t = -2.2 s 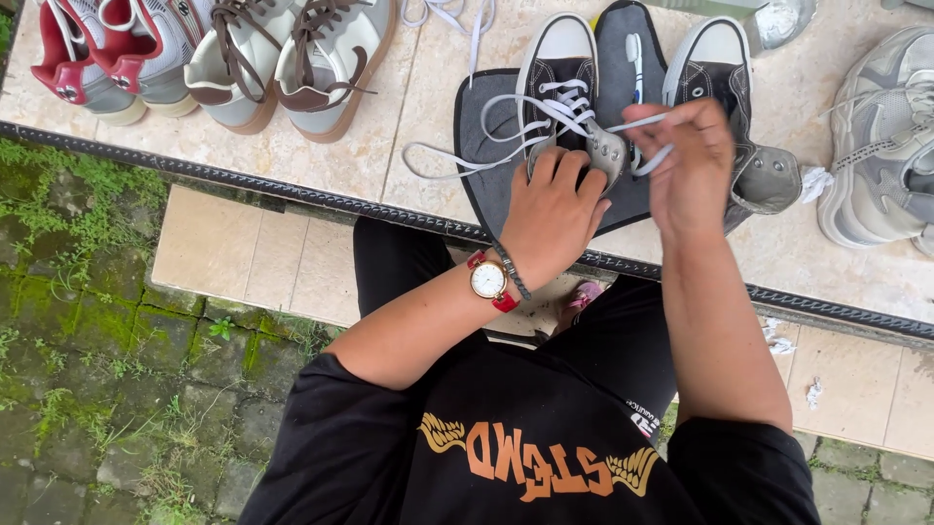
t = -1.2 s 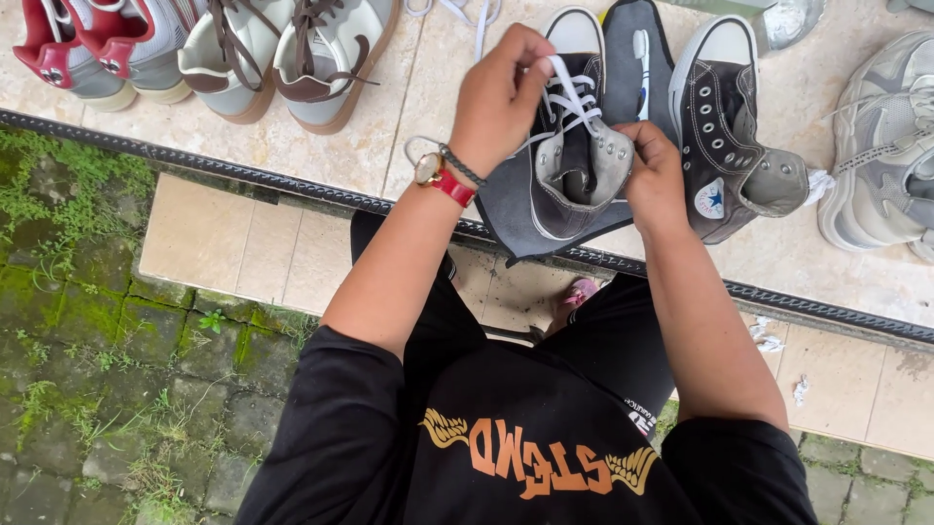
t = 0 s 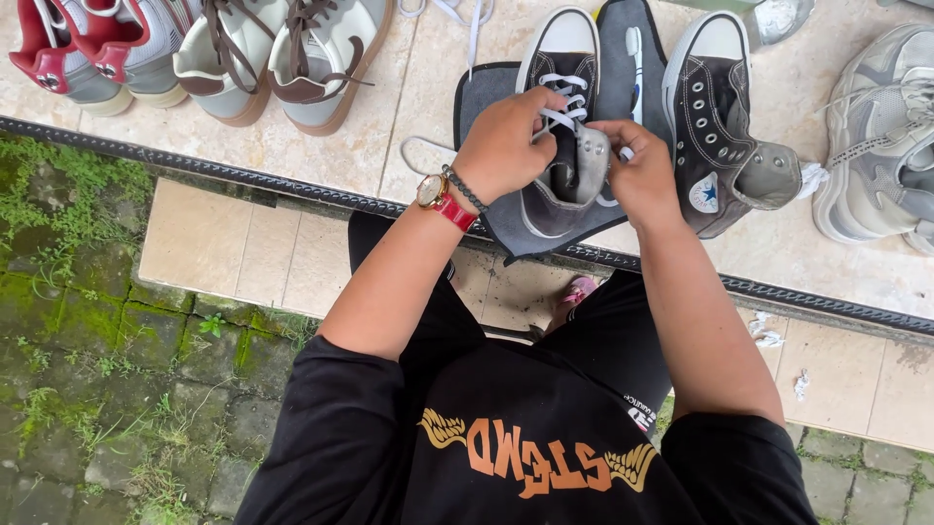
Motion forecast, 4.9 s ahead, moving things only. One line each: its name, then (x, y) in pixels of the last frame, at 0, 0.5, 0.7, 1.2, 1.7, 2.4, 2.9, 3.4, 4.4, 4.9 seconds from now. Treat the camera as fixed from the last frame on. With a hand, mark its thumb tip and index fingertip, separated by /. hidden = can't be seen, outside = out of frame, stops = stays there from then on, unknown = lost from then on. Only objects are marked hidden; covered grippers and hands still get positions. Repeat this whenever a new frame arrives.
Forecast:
left hand: (545, 137)/(566, 109) (530, 133)/(548, 90) (537, 132)/(552, 97) (515, 133)/(515, 137) (533, 85)/(542, 70) (542, 83)/(547, 80) (535, 72)/(538, 73) (532, 93)/(549, 61) (534, 94)/(547, 62) (539, 97)/(556, 54)
right hand: (595, 146)/(584, 131) (618, 148)/(609, 151) (594, 148)/(588, 150) (600, 137)/(589, 143) (579, 79)/(577, 64) (591, 90)/(585, 74) (585, 87)/(584, 79) (594, 78)/(592, 76) (605, 39)/(593, 33) (594, 85)/(593, 84)

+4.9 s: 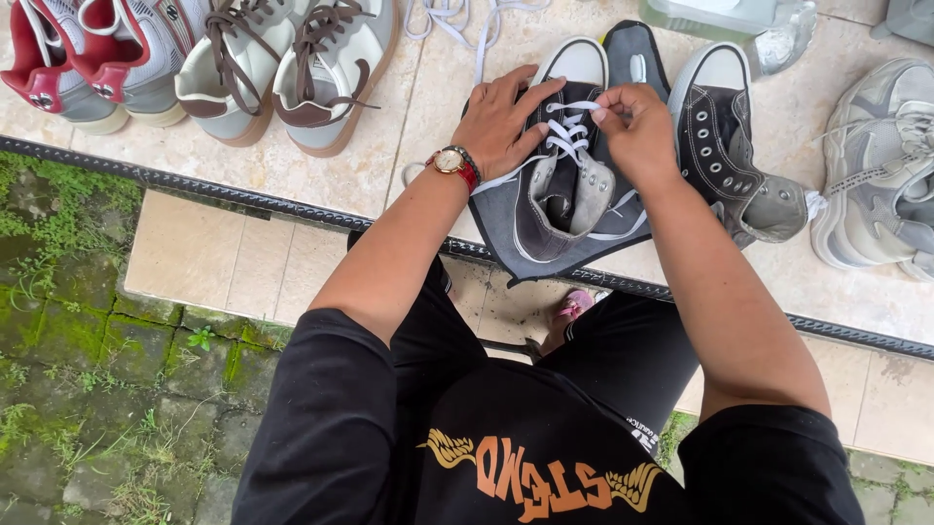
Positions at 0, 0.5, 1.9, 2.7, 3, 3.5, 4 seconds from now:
right hand: (597, 111)/(596, 110) (605, 93)/(605, 76) (583, 114)/(573, 120) (558, 111)/(562, 112) (577, 116)/(565, 137) (553, 90)/(574, 111) (553, 131)/(567, 137)

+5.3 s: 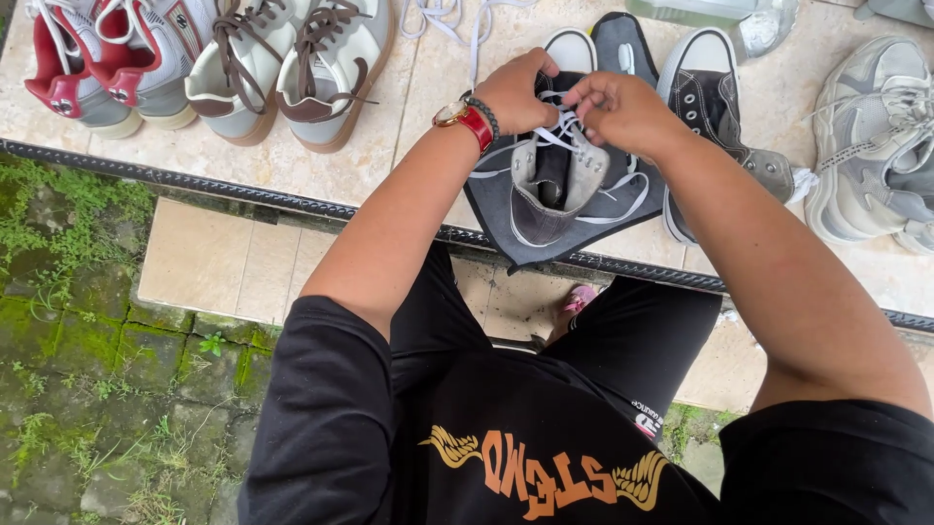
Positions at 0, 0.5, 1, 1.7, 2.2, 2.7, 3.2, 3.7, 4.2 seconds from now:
white shoelace: (559, 125) (557, 117) (558, 118) (594, 132) (603, 98) (560, 122) (557, 121) (561, 119) (597, 90)
left hand: (552, 120)/(552, 77) (545, 112)/(553, 76) (510, 134)/(517, 143) (559, 116)/(590, 104) (615, 106)/(616, 119) (533, 154)/(519, 125) (512, 150)/(509, 128) (541, 120)/(516, 122) (601, 112)/(607, 136)
right hand: (584, 114)/(565, 105) (579, 118)/(580, 108) (609, 153)/(596, 156) (708, 54)/(713, 72) (690, 36)/outside (601, 167)/(606, 122) (604, 173)/(596, 147) (607, 174)/(599, 146) (627, 88)/(611, 116)

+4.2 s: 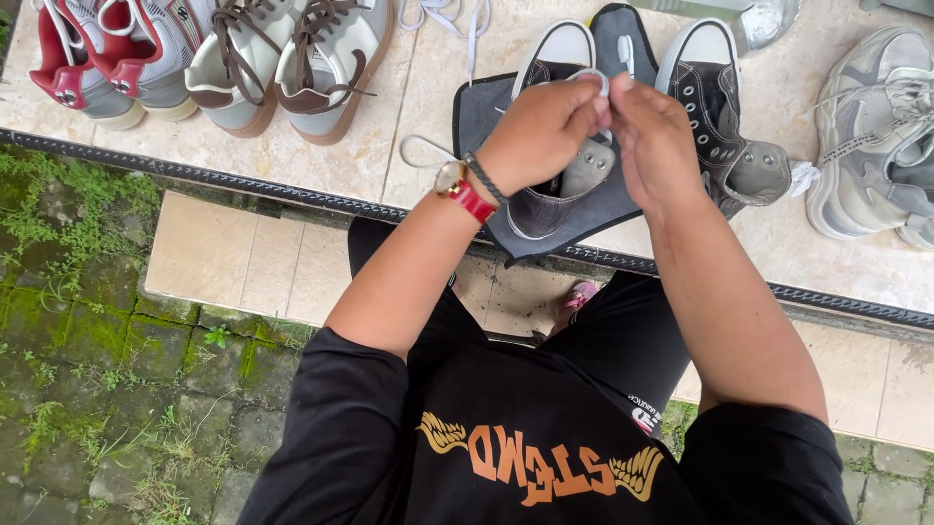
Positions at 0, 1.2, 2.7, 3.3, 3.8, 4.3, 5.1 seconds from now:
white shoelace: (590, 82) (554, 105) (561, 113) (550, 113) (550, 108) (547, 102) (550, 113)
left hand: (594, 104)/(600, 128) (485, 4)/(489, 10) (553, 137)/(529, 113) (516, 151)/(522, 152) (516, 152)/(522, 154) (512, 132)/(531, 147) (490, 121)/(494, 128)
right hand: (619, 79)/(604, 107) (619, 97)/(606, 105) (578, 98)/(576, 88) (555, 146)/(553, 147) (546, 149)/(551, 151) (538, 147)/(541, 143) (565, 143)/(578, 136)

